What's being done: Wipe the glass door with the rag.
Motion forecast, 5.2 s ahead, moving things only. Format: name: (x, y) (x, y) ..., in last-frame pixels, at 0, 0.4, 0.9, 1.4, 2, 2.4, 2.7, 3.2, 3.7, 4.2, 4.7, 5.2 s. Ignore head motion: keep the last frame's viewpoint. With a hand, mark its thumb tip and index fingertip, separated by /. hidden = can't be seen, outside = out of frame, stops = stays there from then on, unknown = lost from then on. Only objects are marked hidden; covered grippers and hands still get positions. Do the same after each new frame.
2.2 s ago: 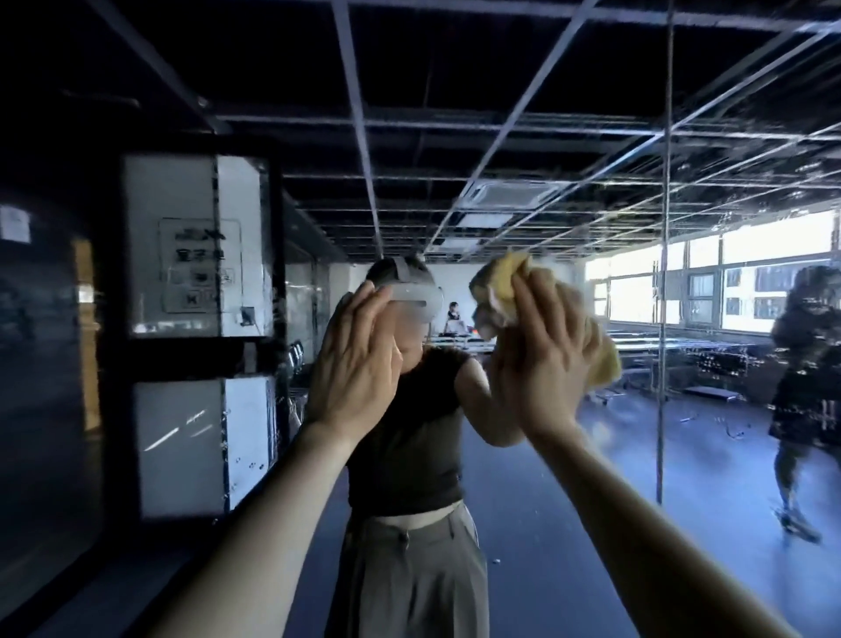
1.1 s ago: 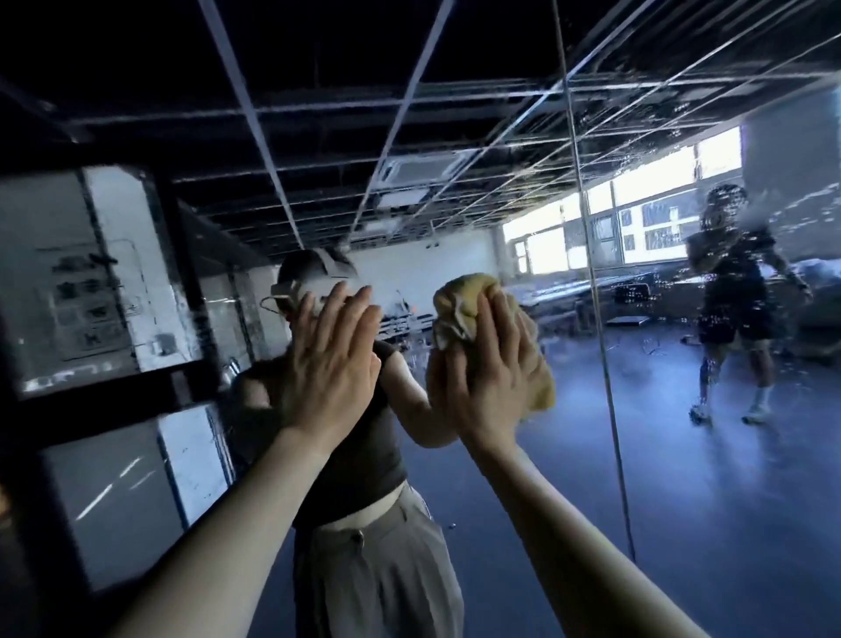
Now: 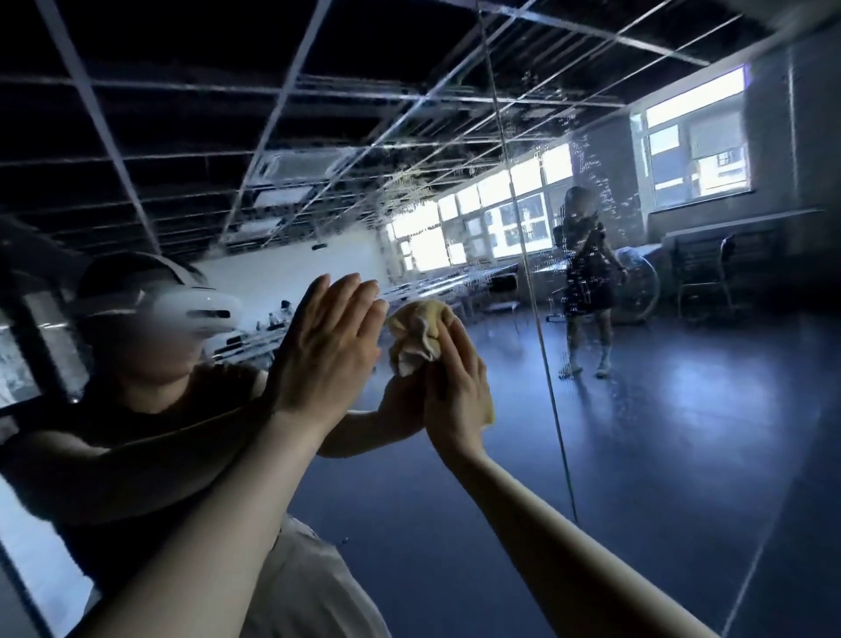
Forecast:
yellow rag: (434, 347) (470, 328) (357, 350) (304, 281) (198, 347) (149, 539) (201, 486) (178, 373) (351, 396) (446, 403) (502, 309) (517, 345)
left hand: (368, 331)/(368, 300) (345, 351)/(354, 334) (242, 388)/(262, 362) (151, 439)/(189, 418) outside/(40, 526) outside/(48, 603) (105, 552)/(107, 483) (122, 417)/(102, 372) (309, 462)/(318, 402) (426, 441)/(425, 404) (500, 331)/(493, 308) (515, 358)/(516, 340)
right hand: (431, 358)/(434, 319) (459, 356)/(480, 299) (319, 358)/(360, 300) (282, 303)/(305, 225) (147, 389)/(148, 298) (133, 589)/(61, 547) (175, 509)/(139, 465) (169, 393)/(142, 353) (362, 402)/(338, 390) (471, 410)/(434, 412) (538, 338)/(511, 308) (564, 372)/(532, 345)

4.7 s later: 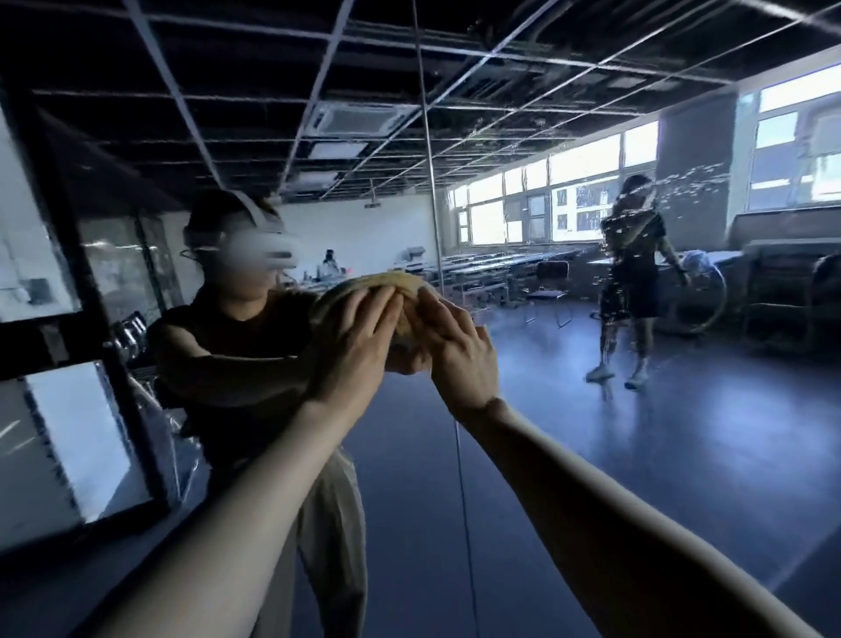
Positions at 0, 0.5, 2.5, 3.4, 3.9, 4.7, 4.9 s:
yellow rag: (392, 305) (406, 349) outside outside outside outside outside
left hand: (378, 332)/(388, 302) (389, 366)/(408, 344) outside outside unknown
right hand: (427, 346)/(407, 305) (454, 390)/(434, 352) outside outside outside outside outside

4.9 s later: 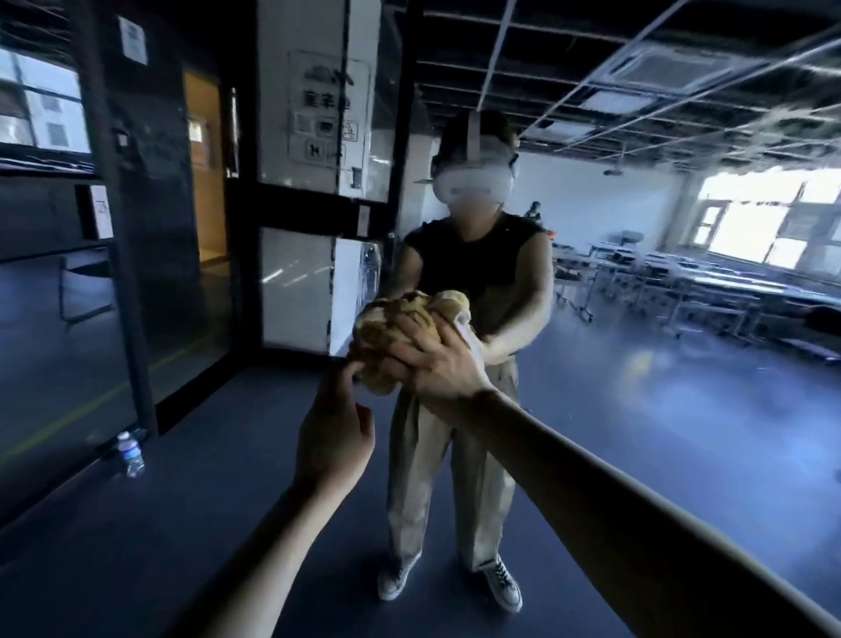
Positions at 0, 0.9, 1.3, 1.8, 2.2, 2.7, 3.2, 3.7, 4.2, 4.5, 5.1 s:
yellow rag: (410, 334) (432, 364) (364, 384) (337, 460) (491, 462) (464, 357) (541, 440) (617, 470) (737, 391) (690, 473) (670, 463)
left hand: (356, 401)/(360, 358) (332, 482)/(342, 436) (243, 494)/(259, 451) (263, 536)/(279, 501) (384, 514)/(398, 479) (404, 489)/(415, 453) (435, 491)/(445, 456) (550, 492)/(546, 467) (581, 488)/(596, 456) (587, 523)/(605, 492) (654, 506)/(656, 451)
right hand: (403, 351)/(383, 341) (423, 394)/(400, 366) (342, 383)/(340, 348) (351, 512)/(311, 486) (487, 485)/(469, 482) (447, 387)/(436, 358) (530, 455)/(504, 448) (604, 488)/(583, 465) (710, 409)/(710, 374) (671, 500)/(661, 463) (670, 511)/(661, 468)

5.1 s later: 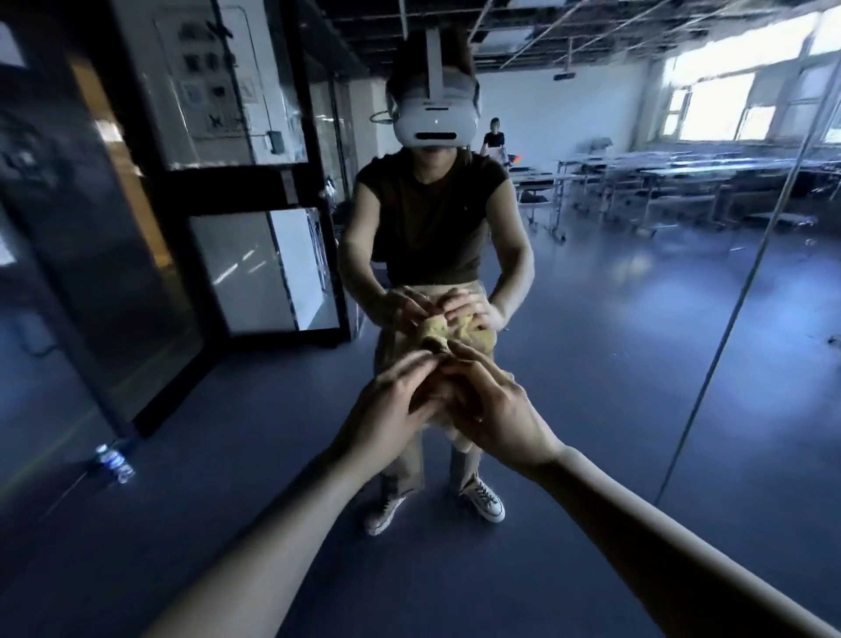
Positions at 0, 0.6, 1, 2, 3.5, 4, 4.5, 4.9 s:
yellow rag: (449, 353) (474, 294) (453, 343) (481, 404) (686, 384) (564, 430) (568, 440) (412, 444)
left hand: (441, 396)/(440, 345) (439, 326)/(448, 311) (425, 362)/(436, 335) (445, 415)/(431, 397) (517, 425)/(511, 387) (511, 424)/(502, 385) (463, 466)/(459, 424) (379, 474)/(361, 434)
right hand: (442, 397)/(442, 359) (469, 321)/(456, 299) (432, 381)/(449, 331) (456, 406)/(445, 383) (663, 394)/(690, 360) (535, 436)/(553, 399) (542, 445)/(570, 407) (381, 462)/(383, 424)

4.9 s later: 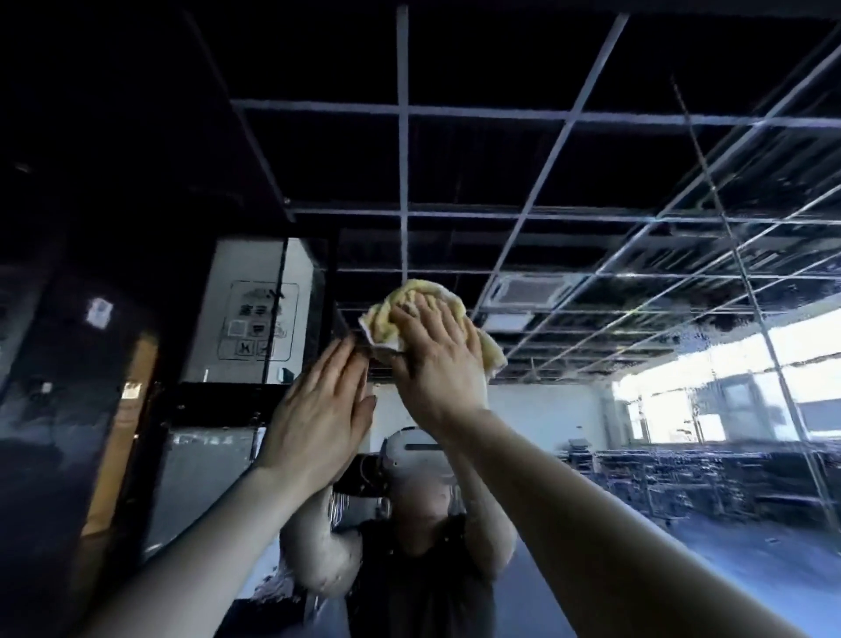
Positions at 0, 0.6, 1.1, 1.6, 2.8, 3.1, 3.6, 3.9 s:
yellow rag: (427, 326) (291, 359) (211, 377) (122, 350) outside outside (42, 460) (38, 473)
left hand: (375, 390)/(357, 352) (257, 446)/(253, 404) (78, 448)/(98, 403) outside outside outside (53, 487)/(56, 427) (68, 477)/(47, 425)
right hand: (385, 341)/(394, 298) (244, 380)/(260, 331) (164, 429)/(170, 379) (46, 380)/(91, 339) outside outside (213, 517)/(188, 468) (219, 459)/(211, 421)

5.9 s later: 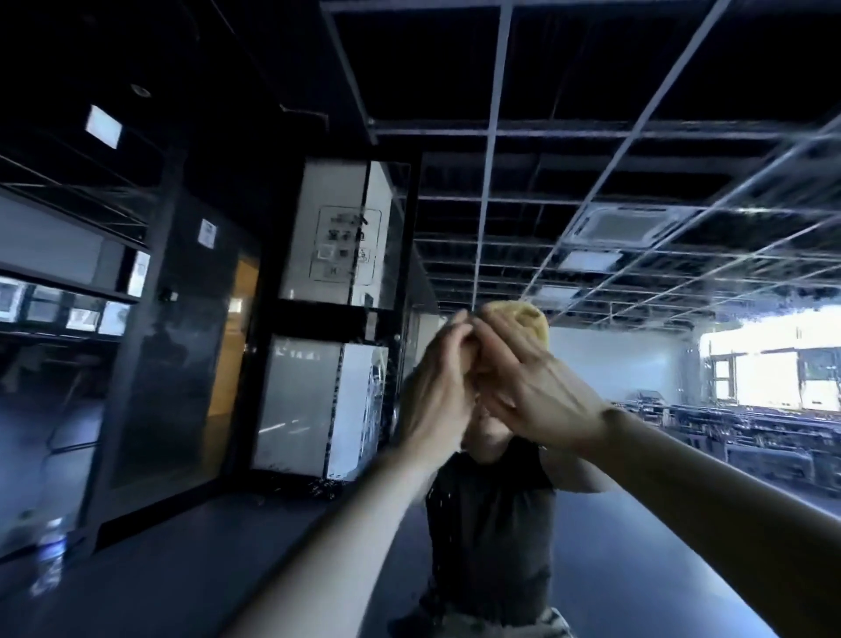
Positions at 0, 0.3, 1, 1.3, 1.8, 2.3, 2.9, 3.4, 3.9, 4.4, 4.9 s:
yellow rag: hidden hidden (596, 420) (511, 364) (699, 363) (791, 414) outside outside (757, 458) outside (719, 405)

